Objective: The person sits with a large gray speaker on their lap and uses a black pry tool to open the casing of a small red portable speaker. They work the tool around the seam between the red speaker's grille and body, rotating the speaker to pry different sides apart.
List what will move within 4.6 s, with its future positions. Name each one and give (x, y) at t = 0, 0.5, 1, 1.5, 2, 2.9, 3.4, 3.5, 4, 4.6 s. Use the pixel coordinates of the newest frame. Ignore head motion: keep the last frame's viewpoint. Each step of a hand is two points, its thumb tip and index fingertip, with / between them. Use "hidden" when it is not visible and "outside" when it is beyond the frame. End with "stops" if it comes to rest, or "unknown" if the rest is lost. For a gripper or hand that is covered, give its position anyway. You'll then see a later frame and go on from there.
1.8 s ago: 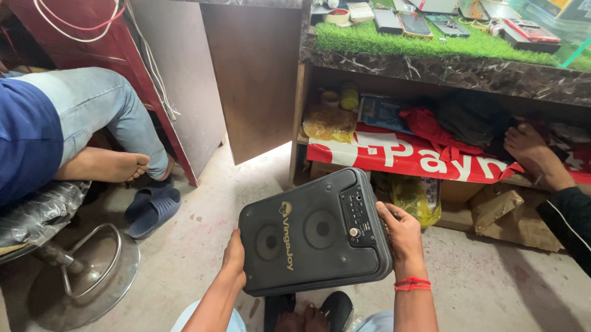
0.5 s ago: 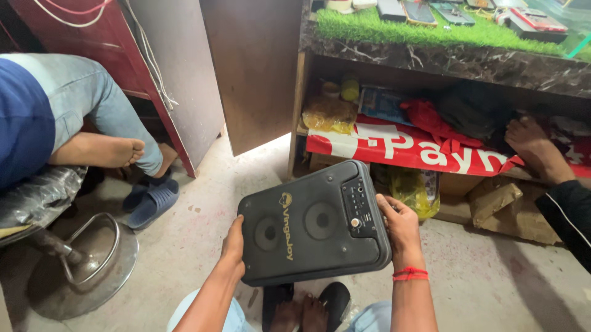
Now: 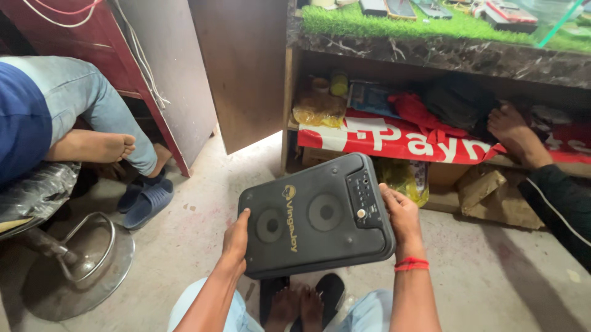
large gray speaker: (315, 218) (317, 214) (327, 246) (353, 303) outside outside outside outside outside outside
left hand: (247, 209)/(259, 217) (254, 207)/(252, 214) (251, 220)/(242, 217) (207, 282)/(205, 268) outside outside/(190, 315) outside/(139, 301) outside/(139, 311) outside outside/(201, 316)
right hand: (383, 186)/(374, 189) (380, 179)/(376, 180) (410, 217)/(410, 204) (561, 322)/(513, 304) outside (555, 140)/(495, 105) outside/(574, 63) (579, 152)/(515, 122) outside outside

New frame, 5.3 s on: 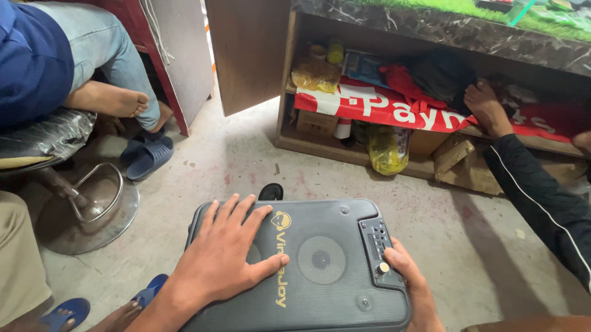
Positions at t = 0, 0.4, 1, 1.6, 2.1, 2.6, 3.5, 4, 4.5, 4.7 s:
large gray speaker: (297, 263) (309, 277) (299, 263) (296, 260) (294, 249) (298, 243) (299, 244) (296, 242) (297, 251) (300, 249)
black pry tool: hidden (462, 266) (369, 262) (357, 258) (357, 256) (459, 203) outside (350, 229) (407, 211) (412, 223)
left hand: (285, 262)/(267, 203) (295, 272)/(281, 211) (286, 269)/(274, 209) (280, 260)/(268, 201) (289, 251)/(265, 193) (288, 227)/(264, 194) (288, 225)/(265, 193) (289, 233)/(267, 190) (284, 235)/(268, 196) (274, 239)/(270, 196)
right hand: (392, 254)/(372, 239) (441, 255)/(438, 237) (366, 246)/(354, 266) (347, 236)/(351, 265) (345, 236)/(354, 262) (582, 123)/(583, 115) outside (335, 239)/(332, 234) (400, 209)/(390, 205) (400, 232)/(382, 220)

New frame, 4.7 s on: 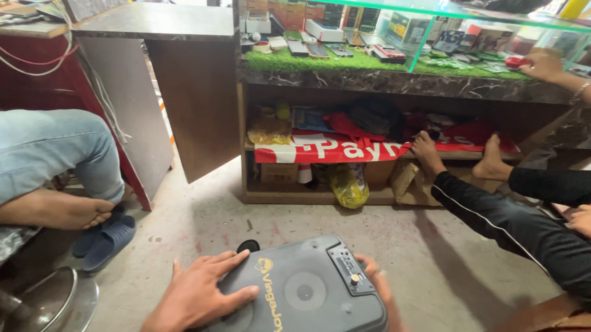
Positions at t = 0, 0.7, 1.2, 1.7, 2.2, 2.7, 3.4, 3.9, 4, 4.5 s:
large gray speaker: (282, 297) outside outside outside outside outside stops
black pry tool: (379, 246) (405, 282) (423, 306) (573, 279) outside outside outside outside outside outside
small red portable speaker: (515, 63) (515, 63) (515, 63) (515, 63) outside (338, 330) outside outside stops
red speaker grille cover: (515, 60) (515, 60) (515, 60) (515, 60) outside (340, 330) outside outside stops
left hand: (254, 294)/(243, 252) (205, 330)/(214, 304) outside/(243, 283) outside/(236, 290) outside/(243, 287) outside/(270, 295) outside/(272, 312) outside/(274, 322) outside/(274, 321) outside/(275, 320)
right hand: (372, 258)/(354, 252) (400, 312)/(372, 289) (428, 300)/(413, 300) outside/(581, 264) outside outside/(337, 321) outside/(295, 312) outside/(299, 322) outside/(297, 321) outside/(300, 315)

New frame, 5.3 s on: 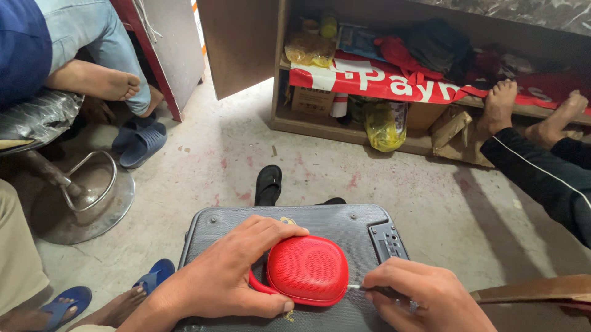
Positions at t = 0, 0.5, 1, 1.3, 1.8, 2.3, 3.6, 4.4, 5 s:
black pry tool: (383, 290) (363, 295) (354, 302) (352, 305) (343, 300) (337, 297) hidden (416, 239) (437, 216)
small red portable speaker: (307, 271) (301, 271) (310, 268) (312, 268) (311, 265) (308, 264) (317, 273) (322, 279) (325, 279)
red speaker grille cover: (308, 267) (303, 267) (314, 264) (315, 265) (314, 262) (311, 260) (327, 243) (370, 239) (396, 216)
left hand: (285, 307)/(303, 234) (287, 312)/(297, 237) (320, 305)/(317, 238) (321, 309)/(315, 238) (320, 307)/(314, 233) (317, 305)/(311, 225) (313, 316)/(310, 200) (304, 313)/(336, 222) (305, 315)/(335, 239)
right hand: (374, 298)/(368, 282) (371, 304)/(356, 289) (370, 313)/(349, 291) (369, 319)/(348, 294) (361, 312)/(349, 293) (348, 293)/(345, 285) (357, 243)/(347, 218) (392, 235)/(391, 213) (419, 212)/(414, 200)

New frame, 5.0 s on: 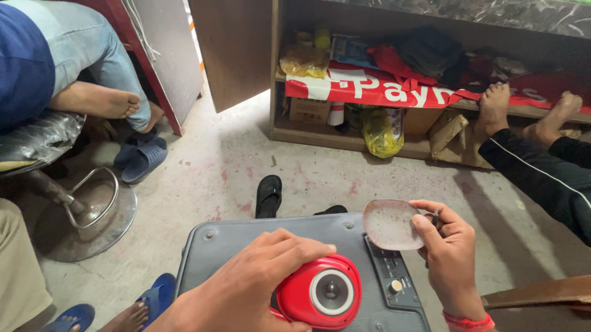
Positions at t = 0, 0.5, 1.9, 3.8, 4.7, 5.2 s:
black pry tool: (435, 222) (412, 248) hidden hidden (405, 271) (351, 307)
small red portable speaker: (319, 292) (318, 276) hidden hidden (312, 300) (307, 298)
left hand: (303, 329)/(330, 251) (302, 287)/(323, 253) unknown
right hand: (417, 219)/(411, 208) (404, 229)/(403, 224) (481, 75)/(479, 79) (400, 183)/(394, 188) (405, 285)/(381, 282) (331, 318)/(343, 308)

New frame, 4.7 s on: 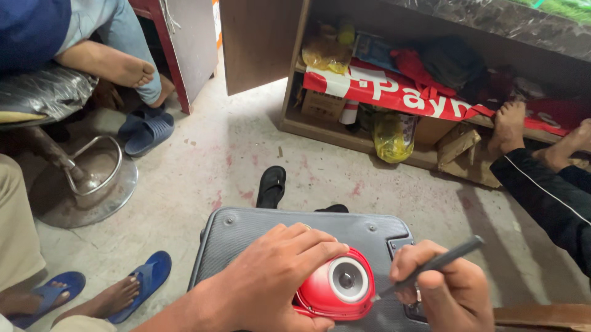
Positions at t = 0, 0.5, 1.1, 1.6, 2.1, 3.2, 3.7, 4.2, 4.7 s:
black pry tool: (430, 267) (371, 296) (373, 311) (358, 299) (356, 301) (356, 314) (354, 300) (330, 278) (336, 272)
small red portable speaker: (334, 284) (329, 282) (330, 282) (328, 276) (335, 280) (338, 282) (338, 283) (329, 272) (330, 271)
left hand: (325, 326)/(343, 249) (330, 326)/(335, 255) (331, 331)/(338, 262) (327, 328)/(340, 253) (337, 325)/(325, 248) (331, 331)/(323, 252) (332, 331)/(325, 248) (324, 316)/(319, 239) (325, 316)/(322, 244)
right hand: (431, 279)/(402, 275) (352, 304)/(362, 296) (341, 309)/(356, 300) (329, 309)/(335, 287) (353, 314)/(376, 269) (367, 323)/(377, 283) (363, 303)/(378, 267) (333, 292)/(342, 253) (335, 272)/(348, 238)

